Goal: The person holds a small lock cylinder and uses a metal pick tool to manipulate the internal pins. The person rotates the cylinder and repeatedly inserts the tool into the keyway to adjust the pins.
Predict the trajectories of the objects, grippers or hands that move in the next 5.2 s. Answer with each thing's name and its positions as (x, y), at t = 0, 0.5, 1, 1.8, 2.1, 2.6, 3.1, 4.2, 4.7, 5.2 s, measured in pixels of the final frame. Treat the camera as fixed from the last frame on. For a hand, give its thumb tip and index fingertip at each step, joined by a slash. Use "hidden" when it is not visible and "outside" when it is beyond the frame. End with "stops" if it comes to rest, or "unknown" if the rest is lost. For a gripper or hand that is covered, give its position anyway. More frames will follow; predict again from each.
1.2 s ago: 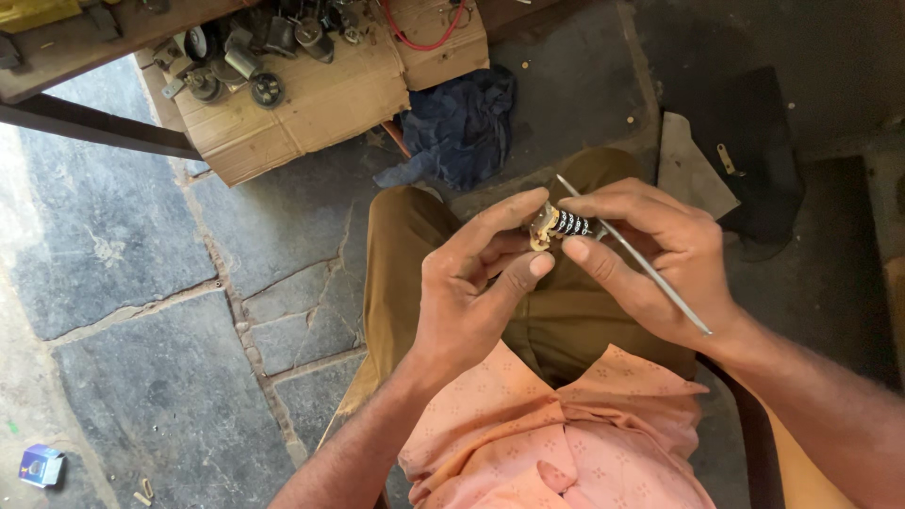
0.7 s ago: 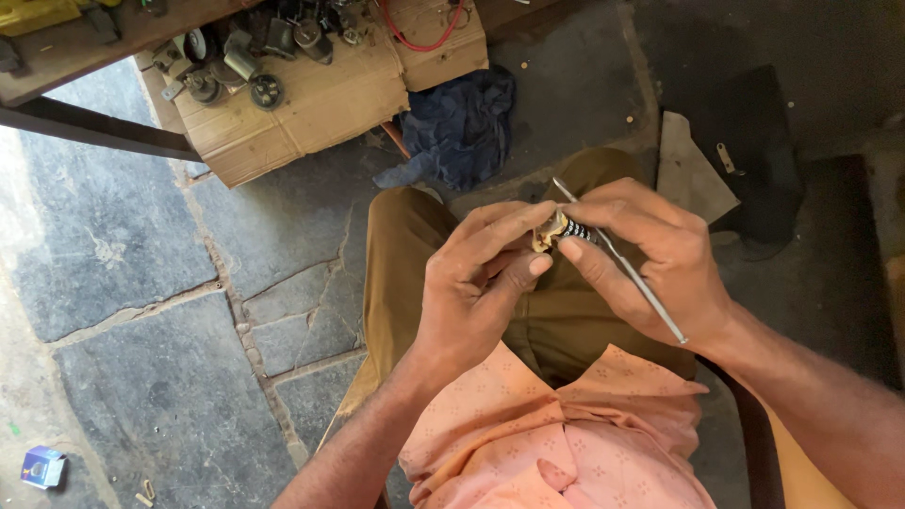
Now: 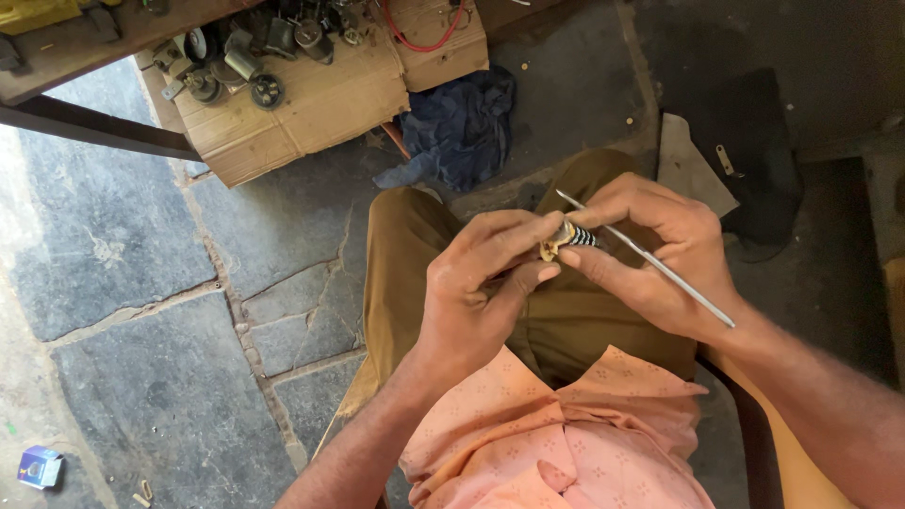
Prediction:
small combination lock cylinder with black number dials and brass end: (567, 238) (561, 231) (567, 238) (559, 233) (563, 236) (562, 235) (547, 238) (554, 247) stops
thin flat-tipped metal pick tool: (646, 257) (622, 258) (643, 266) (631, 267) (636, 270) (630, 263) (609, 268) (613, 280) (634, 266) (612, 273)
left hand: (543, 267)/(553, 218) (540, 260)/(547, 212) (541, 262)/(556, 220) (536, 255)/(556, 207) (531, 255)/(563, 210) (529, 258)/(560, 210) (543, 260)/(532, 218) (545, 257)/(546, 226) (540, 251)/(548, 217) (521, 261)/(556, 212)
right hand: (569, 252)/(572, 221) (565, 251)/(558, 218) (569, 258)/(574, 229) (567, 251)/(572, 222) (566, 257)/(575, 227) (565, 251)/(575, 219) (561, 255)/(568, 222) (568, 259)/(571, 228) (588, 248)/(580, 220) (564, 260)/(567, 221)

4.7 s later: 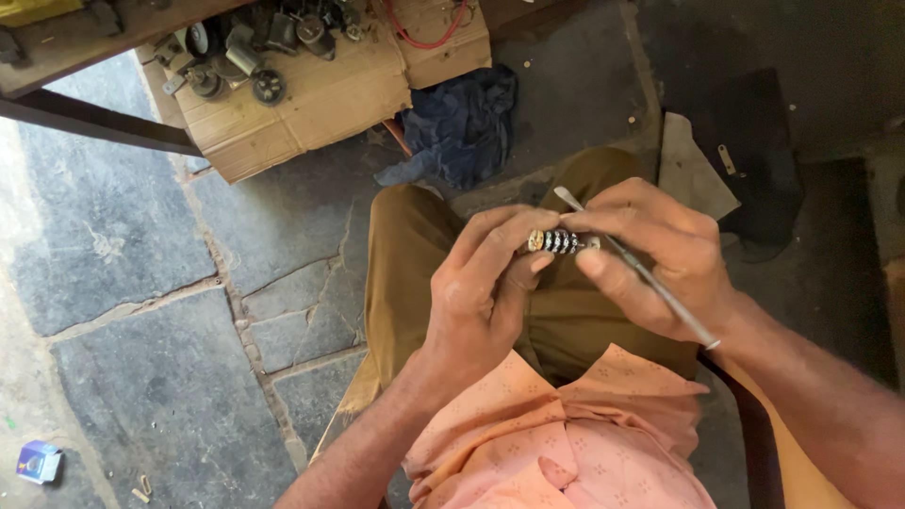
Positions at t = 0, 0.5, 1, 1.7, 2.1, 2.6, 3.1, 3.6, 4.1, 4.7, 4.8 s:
thin flat-tipped metal pick tool: (635, 266) (613, 272) (616, 270) (626, 289) (621, 271) (611, 277) (618, 276) stops
left hand: (541, 251)/(549, 216) (522, 261)/(557, 211) (533, 251)/(557, 217) (537, 254)/(556, 221) (548, 256)/(548, 222) (547, 259)/(547, 232) (548, 264)/(548, 236) (530, 262)/(550, 228) (535, 266)/(548, 227) (521, 268)/(547, 233) (523, 263)/(547, 229)
right hand: (589, 248)/(581, 219) (565, 260)/(568, 220) (564, 262)/(575, 223) (572, 262)/(581, 230) (565, 255)/(576, 219) (566, 250)/(576, 223) (567, 256)/(572, 229) (569, 261)/(563, 219) (572, 253)/(564, 224) (566, 261)/(562, 226) (565, 262)/(564, 227)

